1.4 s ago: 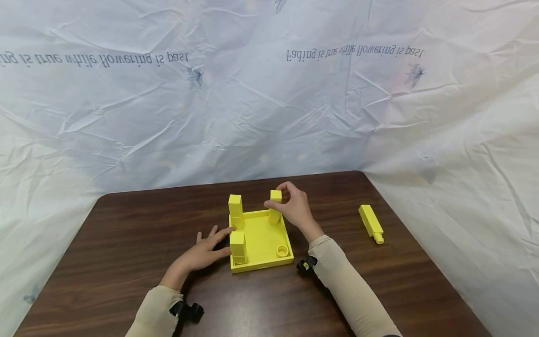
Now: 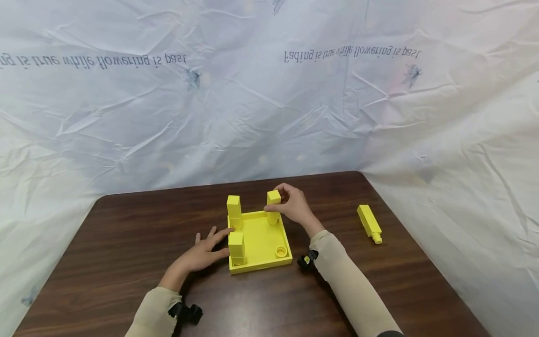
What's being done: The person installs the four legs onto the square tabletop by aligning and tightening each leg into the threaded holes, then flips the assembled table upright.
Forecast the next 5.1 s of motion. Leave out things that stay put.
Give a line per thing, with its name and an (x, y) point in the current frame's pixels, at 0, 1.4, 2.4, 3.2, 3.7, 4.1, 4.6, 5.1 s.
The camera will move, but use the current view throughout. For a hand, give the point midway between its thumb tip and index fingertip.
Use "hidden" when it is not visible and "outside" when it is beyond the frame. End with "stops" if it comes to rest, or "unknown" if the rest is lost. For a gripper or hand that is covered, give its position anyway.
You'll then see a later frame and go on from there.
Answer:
yellow table leg: (369, 223) (369, 223) (369, 223) (369, 224) (348, 215) (326, 215) (301, 218) (285, 230)
right hand: (270, 203) (296, 180) (357, 198) (366, 213) (347, 203) (327, 206) (303, 210) (287, 224)

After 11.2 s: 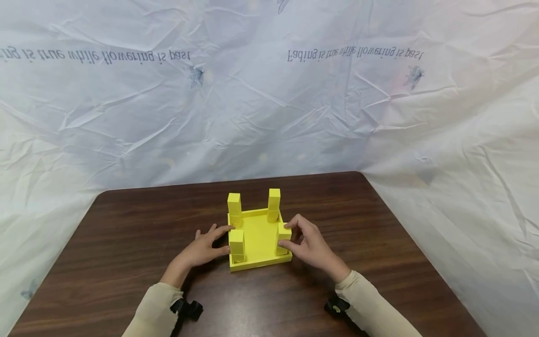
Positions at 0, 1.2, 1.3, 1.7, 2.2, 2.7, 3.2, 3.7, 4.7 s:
yellow table leg: (283, 239) (283, 239) (283, 239) (283, 239) (282, 230) (285, 210) (282, 197) stops
right hand: (282, 240) (285, 251) (284, 251) (279, 251) (276, 242) (283, 227) (286, 209) (290, 202) (286, 238)

